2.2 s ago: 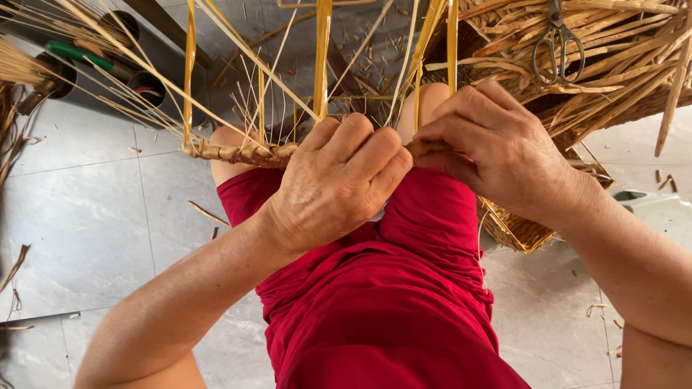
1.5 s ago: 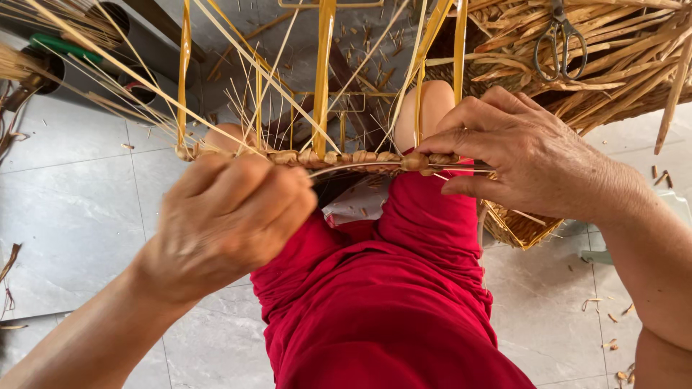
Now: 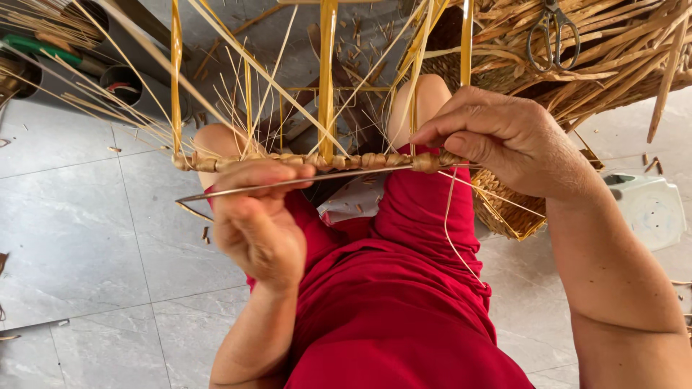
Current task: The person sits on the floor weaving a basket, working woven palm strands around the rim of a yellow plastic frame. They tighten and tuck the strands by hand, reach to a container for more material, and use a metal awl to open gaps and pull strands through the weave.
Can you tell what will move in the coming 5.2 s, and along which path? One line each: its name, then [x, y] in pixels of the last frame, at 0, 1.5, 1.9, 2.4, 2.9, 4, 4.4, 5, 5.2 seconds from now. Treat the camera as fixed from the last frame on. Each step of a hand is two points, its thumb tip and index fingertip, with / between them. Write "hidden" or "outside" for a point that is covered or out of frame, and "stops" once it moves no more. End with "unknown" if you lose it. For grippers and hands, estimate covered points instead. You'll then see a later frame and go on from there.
partly woven basket with yellow frame: [324, 157] [317, 147] [319, 146] [322, 146] [297, 145] [276, 198] [272, 209] [296, 175] [305, 172]
long metal weaving needle (awl): [297, 180] [312, 170] [309, 167] [297, 144] [262, 163] hidden hidden [243, 210] [269, 193]
thin pale binding strand: [447, 221] [465, 238] [458, 200] [451, 160] [485, 195] hidden hidden [493, 237] [506, 192]
left hand: [229, 202]/[271, 175] [225, 174]/[272, 179] [225, 166]/[272, 171] [281, 130]/[284, 111] [238, 151]/[255, 154] unknown
right hand: [448, 145]/[424, 134] [426, 173]/[447, 140] [430, 164]/[446, 130] [450, 155]/[472, 158] [609, 210]/[580, 206] [399, 170]/[411, 152] [403, 161]/[409, 157] [597, 222]/[599, 219] [616, 256]/[621, 254]

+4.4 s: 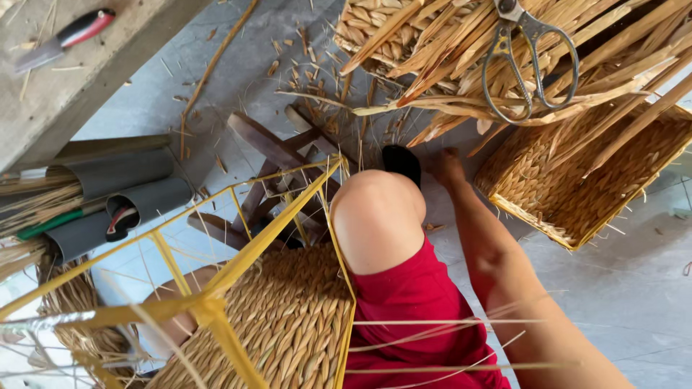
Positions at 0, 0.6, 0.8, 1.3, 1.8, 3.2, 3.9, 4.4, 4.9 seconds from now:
partly woven basket with yellow frame: [265, 319] [250, 329] [249, 335] [250, 334] [245, 351] [251, 337] [254, 339] [254, 346] [247, 353]
long metal weaving needle (awl): hidden outside [223, 368] [254, 305] [250, 320] [252, 316] [259, 318] [253, 325] [244, 340]
thin pale binding strand: hidden [534, 248] [524, 233] [397, 329] [377, 359] [376, 352] [380, 357] [389, 370] [384, 368]
left hand: [122, 382]/[142, 366] outside outside [206, 358]/[232, 331] [209, 369]/[233, 343] [366, 322]/[386, 307] [364, 325]/[389, 308] [374, 330]/[393, 314] [377, 341]/[392, 315]
right hand: [417, 157]/[424, 147] [687, 222]/[689, 220] outside [419, 320]/[422, 325] [385, 348]/[400, 362] [383, 352]/[397, 340] [393, 359]/[414, 351] [412, 365]/[416, 355] [402, 376]/[404, 372]

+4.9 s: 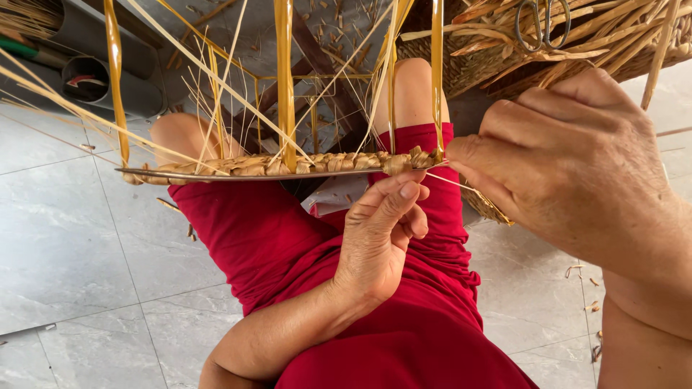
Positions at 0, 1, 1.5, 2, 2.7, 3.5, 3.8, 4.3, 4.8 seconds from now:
partly woven basket with yellow frame: [289, 161] [291, 164] [298, 159] [302, 158] [295, 158] [292, 144] [285, 143] [290, 151] [295, 163]
long metal weaving needle (awl): [262, 177] [265, 175] [277, 168] [283, 167] [281, 167] [284, 184] [268, 171] [244, 168] [246, 187]
thin pale binding strand: [443, 162] [431, 167] [425, 168] [439, 165] [432, 203] [377, 182] [370, 189] stops
left hand: [405, 191]/[416, 179] [407, 190]/[418, 179] [410, 170]/[422, 170] [399, 169]/[408, 176] [378, 220]/[375, 208] [311, 172]/[312, 162] [290, 159]/[297, 157] [268, 165]/[284, 160] [251, 189]/[281, 181]
right hand: [458, 169]/[466, 157] [448, 169]/[470, 167] [471, 148]/[483, 165] [459, 167]/[469, 157] [433, 193]/[422, 195] [450, 169]/[456, 162] [428, 154]/[419, 141] [419, 171]/[416, 145] [384, 184]/[403, 165]

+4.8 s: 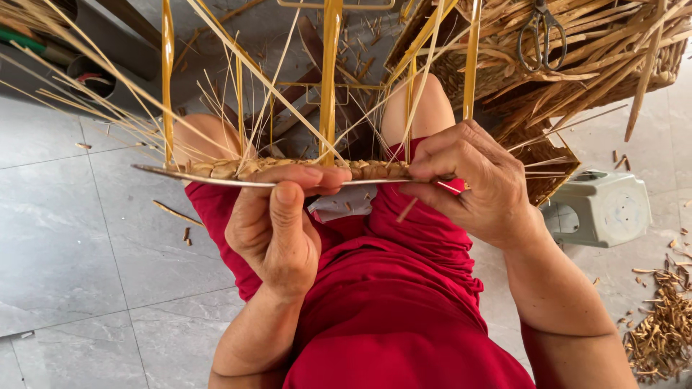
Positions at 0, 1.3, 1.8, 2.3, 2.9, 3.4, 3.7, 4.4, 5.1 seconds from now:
partly woven basket with yellow frame: [328, 162] [341, 160] stops
long metal weaving needle (awl): [276, 185] [200, 194] [147, 229] [222, 185] [293, 142] [331, 133] [362, 114] outside outside
thin pale binding strand: [408, 209] [357, 180] [358, 188] hidden hidden hidden hidden hidden hidden
long pale reed strand: hidden hidden hidden hidden [500, 158] [475, 159] [519, 155] hidden hidden
left hand: [286, 185]/[311, 179] [192, 197]/[212, 193] [59, 261]/[86, 232] unknown
right hand: [401, 187]/[423, 169] [417, 174]/[433, 170] [524, 153]/[528, 142] [470, 195]/[454, 183] [475, 176]/[460, 162] [574, 155]/[553, 161] [675, 147]/[626, 150] outside outside

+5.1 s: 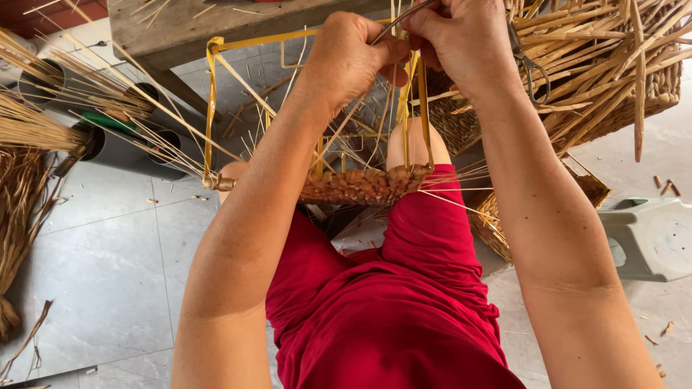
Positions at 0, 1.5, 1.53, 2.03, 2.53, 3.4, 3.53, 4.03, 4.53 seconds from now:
partly woven basket with yellow frame: [335, 184] [335, 184] [335, 184] [328, 188] [336, 192] [383, 178] [384, 176] [373, 174] [373, 174]
long metal weaving needle (awl): [391, 25] [389, 33] [389, 33] [333, 58] hidden hidden hidden [366, 295] [365, 263]
long pale reed strand: hidden hidden hidden hidden hidden hidden hidden [613, 289] [473, 172]
left hand: [408, 43]/[406, 56] [407, 41]/[399, 63] [407, 42]/[400, 65] [348, 67]/[335, 77] outside/[51, 324] [348, 228]/[352, 205] [346, 213]/[344, 187] [373, 272]/[382, 245] [356, 268]/[354, 259]
right hand: [410, 16]/[407, 19] [403, 126]/[411, 128] [403, 126]/[410, 128] [416, 134]/[428, 139] [446, 130]/[451, 133] [581, 139]/[551, 145] [604, 141]/[572, 145] outside [508, 181]/[493, 159]

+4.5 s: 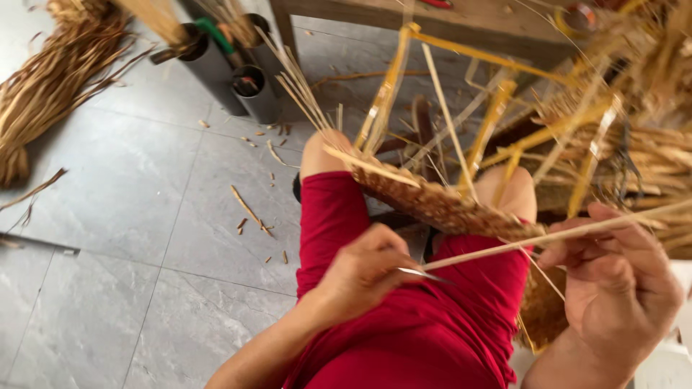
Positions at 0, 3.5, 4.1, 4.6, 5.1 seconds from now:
partly woven basket with yellow frame: [449, 203] [449, 203] [449, 203] [452, 197] [443, 180]
long metal weaving needle (awl): [416, 272] hidden outside outside [220, 81]
long pale reed strand: hidden hidden hidden outside [15, 60]
left hand: [404, 273]/[408, 264] outside outside outside outside

